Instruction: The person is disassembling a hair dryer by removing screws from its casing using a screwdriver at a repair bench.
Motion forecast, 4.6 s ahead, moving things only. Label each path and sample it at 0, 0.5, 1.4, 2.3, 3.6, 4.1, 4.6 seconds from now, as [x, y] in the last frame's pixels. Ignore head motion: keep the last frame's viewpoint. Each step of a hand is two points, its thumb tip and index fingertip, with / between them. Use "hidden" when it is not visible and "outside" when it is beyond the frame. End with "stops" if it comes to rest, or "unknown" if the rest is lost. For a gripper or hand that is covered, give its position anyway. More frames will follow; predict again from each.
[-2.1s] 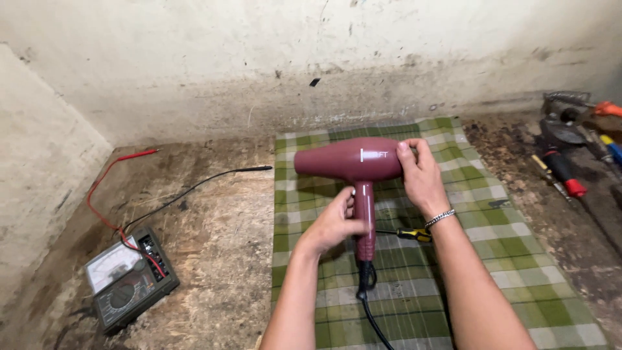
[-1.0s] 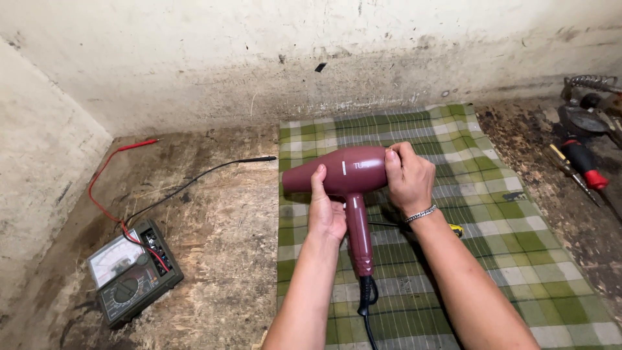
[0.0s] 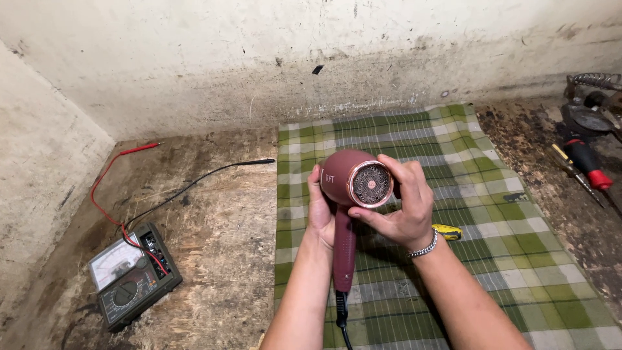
maroon hair dryer: [347, 182] [346, 177] [322, 173] [329, 174] [350, 177] [348, 178] [358, 181]
round copper-rimmed filter cap: [370, 184] [381, 175] [398, 162] [415, 171] [232, 201] stops
black foam filter: hidden hidden [365, 164] [382, 161] [223, 190] stops
left hand: [322, 162]/[356, 165] [330, 166]/[335, 163] [286, 161]/[311, 166] [296, 160]/[317, 165] [313, 161]/[330, 169] [317, 163]/[348, 164] [334, 163]/[372, 180]
right hand: [348, 208]/[382, 157] [399, 149]/[387, 170] [409, 154]/[403, 142] [397, 159]/[391, 157] [223, 162]/[226, 141] [367, 201]/[388, 149] [367, 204]/[388, 164]

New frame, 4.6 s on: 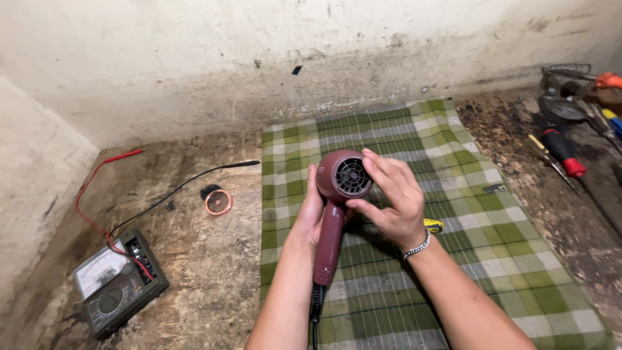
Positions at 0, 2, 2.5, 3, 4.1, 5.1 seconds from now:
maroon hair dryer: [338, 179] [326, 183] [318, 168] [315, 175] [316, 169] [310, 210]
amber-handled screwdriver: hidden hidden hidden outside outside [405, 227]
left hand: [316, 162]/[354, 178] [289, 177]/[335, 191] [278, 171]/[326, 186] [281, 174]/[327, 184] [280, 160]/[314, 167] [301, 218]/[297, 220]

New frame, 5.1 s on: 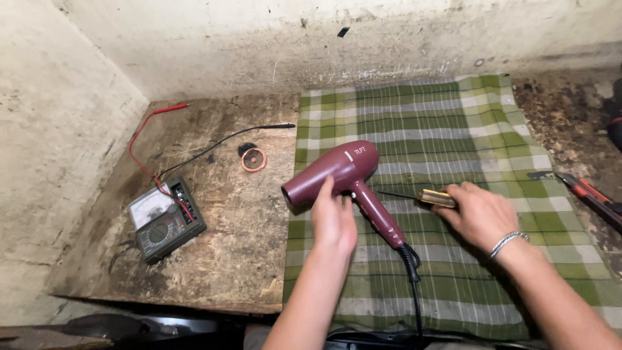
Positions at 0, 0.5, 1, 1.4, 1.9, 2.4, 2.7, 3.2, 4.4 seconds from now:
amber-handled screwdriver: [434, 198] [442, 189] [413, 210] [413, 226] [411, 227] [401, 223] [386, 218] [380, 210] [441, 159]
left hand: [332, 178]/[326, 181] [357, 200]/[320, 156] [358, 201]/[310, 170] [359, 202]/[308, 171] [360, 201]/[307, 172] [361, 202]/[310, 173] [357, 204]/[310, 172] [352, 212]/[311, 175] [348, 215]/[313, 173]
right hand: [436, 209]/[447, 198] [442, 187]/[442, 179] [425, 225]/[423, 203] [430, 246]/[422, 219] [432, 240]/[425, 231] [415, 237]/[420, 236] [394, 239]/[401, 230] [391, 225]/[396, 225] [436, 181]/[435, 164]

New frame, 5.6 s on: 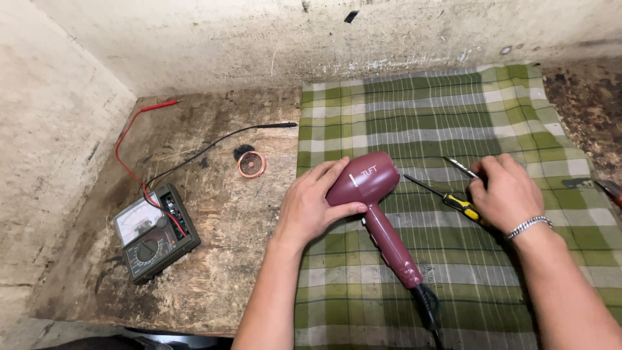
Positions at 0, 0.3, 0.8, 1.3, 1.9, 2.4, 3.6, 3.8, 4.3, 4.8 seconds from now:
amber-handled screwdriver: [474, 175] [463, 180] [487, 196] stops
black and orange utility knife: [612, 192] [612, 192] [618, 192] [558, 194] [435, 199] [430, 190] stops
left hand: [365, 210]/[347, 159] [365, 206]/[350, 173] [366, 204]/[347, 170] [368, 211]/[347, 161] [366, 211]/[340, 163] stops
right hand: [476, 179]/[476, 171] [468, 184]/[464, 175] [619, 207]/outside [502, 180]/[507, 157] [375, 191]/[369, 183] [379, 195]/[373, 191] [371, 200]/[364, 194] stops

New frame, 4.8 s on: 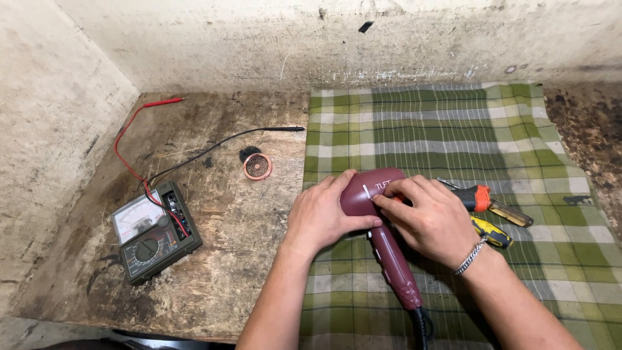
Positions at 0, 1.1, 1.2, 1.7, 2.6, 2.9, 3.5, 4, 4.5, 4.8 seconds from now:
black and orange utility knife: [459, 199] [454, 209] [468, 209] [455, 232] [437, 265] [445, 255] [459, 282] [420, 196] [435, 228] [433, 227]
left hand: [379, 224]/[355, 172] [374, 223]/[351, 173] [376, 226]/[351, 175] [379, 225]/[352, 174] [363, 216]/[345, 179] [364, 217]/[345, 178] [365, 214]/[344, 177] [378, 231]/[342, 178] [376, 225]/[338, 181] [377, 225]/[338, 182]
right hand: [386, 210]/[379, 203] [384, 210]/[377, 203] [397, 190]/[391, 183] [393, 197]/[387, 189] [383, 197]/[390, 194] [383, 196]/[388, 195] [386, 207]/[391, 204] [423, 204]/[414, 193] [392, 215]/[392, 204] [386, 213]/[390, 207]

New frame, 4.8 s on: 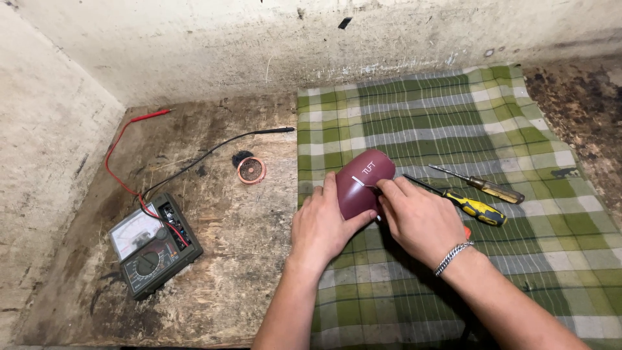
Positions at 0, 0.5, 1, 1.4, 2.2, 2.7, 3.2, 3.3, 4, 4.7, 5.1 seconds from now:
amber-handled screwdriver: [486, 187] [486, 187] [486, 187] [486, 187] [486, 187] [486, 187] [486, 187] [486, 187] [486, 187] [439, 209] [412, 219]
black and orange utility knife: [428, 211] [428, 213] [430, 225] [434, 228] [446, 234] [472, 230] [473, 224] [474, 225] [518, 162] [512, 163] [512, 163]
left hand: [374, 214]/[332, 177] [373, 215]/[333, 177] [374, 217]/[334, 178] [374, 217]/[335, 179] [377, 216]/[337, 178] [374, 218]/[335, 179] [374, 220]/[338, 176] [376, 220]/[339, 178] [368, 207]/[322, 166] stops
right hand: [381, 202]/[384, 196] [381, 203]/[385, 200] [387, 213]/[388, 208] [389, 212]/[390, 208] [399, 217]/[397, 214] [404, 208]/[394, 205] [403, 210]/[398, 209] [405, 211]/[402, 211] [469, 169]/[473, 160] [440, 218]/[430, 198] [427, 238]/[407, 216]

